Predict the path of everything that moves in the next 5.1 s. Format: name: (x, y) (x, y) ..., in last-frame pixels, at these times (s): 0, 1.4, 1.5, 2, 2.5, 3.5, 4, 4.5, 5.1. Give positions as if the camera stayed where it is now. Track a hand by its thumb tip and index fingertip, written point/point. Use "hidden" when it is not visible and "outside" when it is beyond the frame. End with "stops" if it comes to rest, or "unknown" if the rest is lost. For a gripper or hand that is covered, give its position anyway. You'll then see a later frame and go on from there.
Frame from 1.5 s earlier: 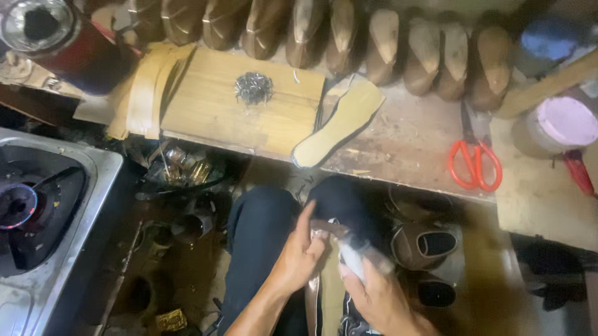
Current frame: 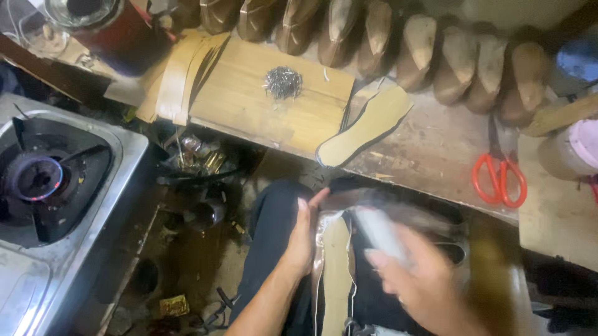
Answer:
hammer with white-wrapped handle: (381, 238) (386, 279) (388, 275) (386, 297) (489, 302) (477, 183) (480, 188) stops
pincers with white-wrapped handles: (378, 331) (378, 331) (378, 331) (378, 331) (378, 331) (378, 331) (399, 335) outside outside
brown shoe on a last with tan insole: (334, 278) (350, 292) (350, 290) (348, 294) (355, 305) (348, 318) (351, 305) (369, 328) outside
left hand: (300, 201)/(329, 190) (319, 210)/(342, 199) (317, 211)/(342, 200) (308, 211)/(344, 204) (351, 261)/(355, 245) (346, 267)/(334, 253) (349, 280)/(343, 243) (381, 315)/(367, 259) outside/(402, 311)
right hand: (376, 255)/(382, 223) (377, 289)/(373, 257) (384, 289)/(385, 259) (370, 297)/(374, 264) (451, 307)/(446, 268) (455, 184)/(457, 158) outside/(358, 331) outside/(396, 315) outside

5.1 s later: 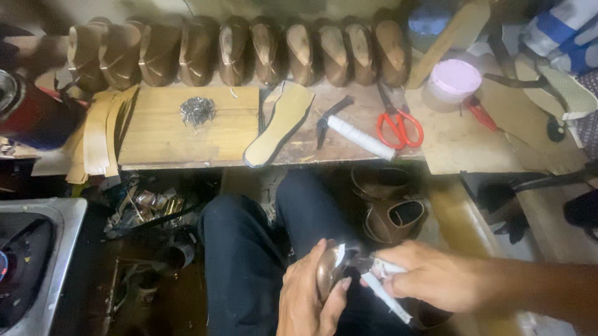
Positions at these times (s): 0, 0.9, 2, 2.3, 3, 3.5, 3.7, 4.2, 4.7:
pincers with white-wrapped handles: (374, 273) (335, 245) (311, 238) (305, 229) (289, 224) (303, 237) (305, 232) (291, 243) (296, 241)
brown shoe on a last with tan insole: (327, 278) (292, 252) (265, 233) (271, 228) (254, 221) (256, 231) (265, 227) (257, 225) (260, 235)
left hand: (344, 284)/(320, 243) (315, 248)/(280, 215) (269, 236)/(256, 204) (278, 236)/(265, 201) (249, 222)/(251, 189) (262, 235)/(252, 200) (273, 240)/(262, 204) (253, 233)/(251, 206) (255, 245)/(251, 204)
right hand: (386, 289)/(373, 285) (346, 262)/(324, 227) (322, 252)/(315, 251) (338, 237)/(307, 222) (306, 232)/(278, 199) (309, 256)/(293, 250) (335, 245)/(295, 216) (299, 255)/(282, 224) (307, 248)/(286, 218)

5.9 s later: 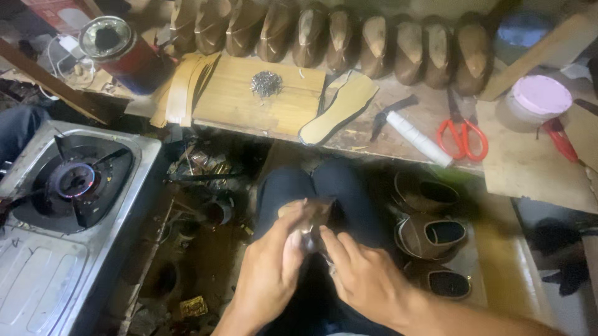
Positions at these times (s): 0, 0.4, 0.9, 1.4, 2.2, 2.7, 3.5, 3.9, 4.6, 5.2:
pincers with white-wrapped handles: (325, 256) (331, 271) (323, 282) (321, 288) (320, 297) (309, 276) (308, 267) (303, 266) (296, 81) (421, 109)
brown shoe on a last with tan insole: (306, 224) (306, 227) (301, 231) (302, 231) (299, 230) (297, 227) (289, 222) (294, 223) (308, 249) (325, 239)
left hand: (299, 237)/(302, 207) (303, 256)/(303, 221) (299, 263)/(297, 229) (299, 276)/(300, 239) (287, 273)/(289, 245) (288, 263)/(283, 244) (270, 236)/(271, 218) (273, 246)/(276, 224) (298, 208)/(288, 199) (324, 185)/(325, 187)
right hand: (335, 270)/(326, 229) (344, 294)/(329, 247) (332, 299)/(320, 262) (323, 301)/(314, 267) (320, 313)/(310, 312) (308, 291)/(313, 291) (317, 287)/(313, 292) (319, 290)/(307, 273) (314, 98)/(311, 81) (413, 125)/(426, 103)

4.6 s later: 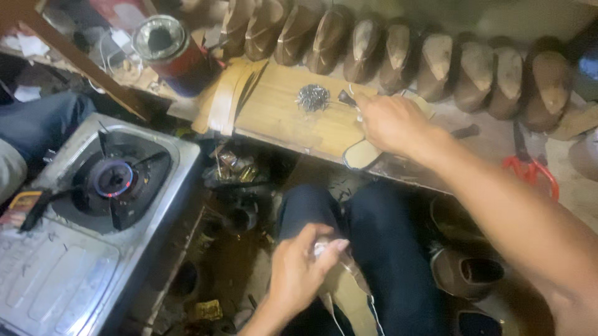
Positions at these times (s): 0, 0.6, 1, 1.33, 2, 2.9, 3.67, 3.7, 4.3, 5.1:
hammer with white-wrapped handle: (470, 172) (470, 172) (466, 173) (570, 264) (428, 265) (538, 249) (507, 216) (528, 213) (410, 243) (416, 257)
pincers with white-wrapped handles: (357, 108) (490, 153) (493, 170) stops
brown shoe on a last with tan insole: (348, 293) (360, 275) (359, 279) (360, 281) (361, 283) (362, 276) stops
left hand: (340, 245)/(328, 232) (364, 215)/(364, 217) (370, 215)/(369, 217) (369, 215)/(368, 218) (368, 215)/(368, 218) (344, 194)/(369, 216) stops
right hand: (365, 121)/(364, 102) (473, 160)/(491, 137) (452, 180)/(455, 156) (506, 245)/(504, 236) (413, 281)/(414, 265) (483, 264)/(488, 230) (453, 230)/(452, 207) (473, 226)/(471, 198) (406, 269)/(406, 241) (410, 289)/(411, 265)

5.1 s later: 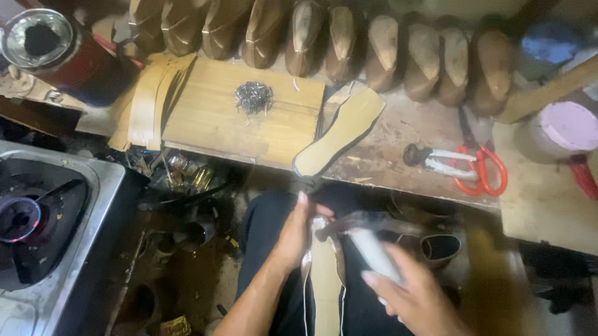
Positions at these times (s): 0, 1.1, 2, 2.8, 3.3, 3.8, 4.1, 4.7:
hammer with white-wrapped handle: (374, 254) (362, 242) (433, 289) (389, 298) (431, 321) (412, 320) (410, 173) (414, 182)
brown shoe on a last with tan insole: (323, 280) (323, 281) (322, 283) (321, 292) (317, 327) outside (308, 314) (302, 289)
left hand: (300, 194)/(331, 213) (301, 194)/(331, 199) (306, 198)/(331, 207) (291, 213)/(323, 221) (279, 265)/(320, 289) (293, 279)/(331, 298) (266, 250)/(305, 264) (193, 227)/(241, 239)
right hand: (371, 286)/(372, 259) (360, 265)/(367, 248) (402, 294)/(407, 258) (387, 324)/(394, 294) (407, 334)/(404, 308) outside/(382, 294) (403, 188)/(417, 160) (340, 279)/(337, 258)

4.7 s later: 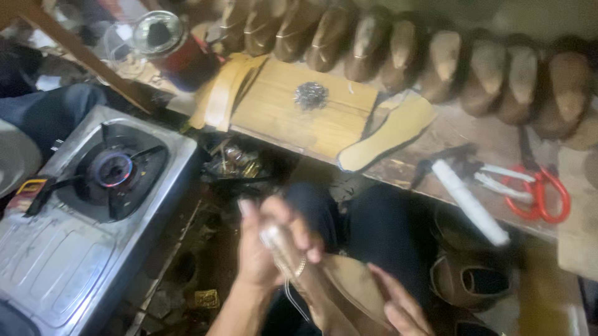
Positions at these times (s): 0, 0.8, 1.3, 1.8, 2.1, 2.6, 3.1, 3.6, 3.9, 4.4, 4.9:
pincers with white-wrapped handles: (491, 176) (491, 176) (491, 176) (491, 176) (491, 176) (491, 176) (506, 176) (411, 281) (392, 279) (392, 268) (376, 269)
brown shoe on a last with tan insole: (332, 287) (319, 281) (357, 312) (357, 314) (357, 320) (351, 305) (326, 281) (348, 297) (353, 303) (352, 302) (344, 297)
left hand: (246, 204)/(285, 222) (278, 212)/(308, 206) (349, 323)/(348, 250) (344, 305)/(354, 245) (353, 279)/(359, 246) (350, 278)/(341, 232) (328, 237)/(330, 209) (354, 269)/(346, 223) (363, 276)/(355, 226) (363, 274)/(355, 221) (348, 258)/(344, 217)
right hand: (371, 291)/(371, 270) (368, 332)/(362, 302) (361, 292)/(364, 242) (368, 287)/(373, 248) (381, 278)/(382, 262) (448, 221)/(452, 208) (502, 191)/(508, 166) (412, 295)/(403, 266) (418, 300)/(394, 249) (417, 289)/(400, 244) (378, 274)/(376, 245)

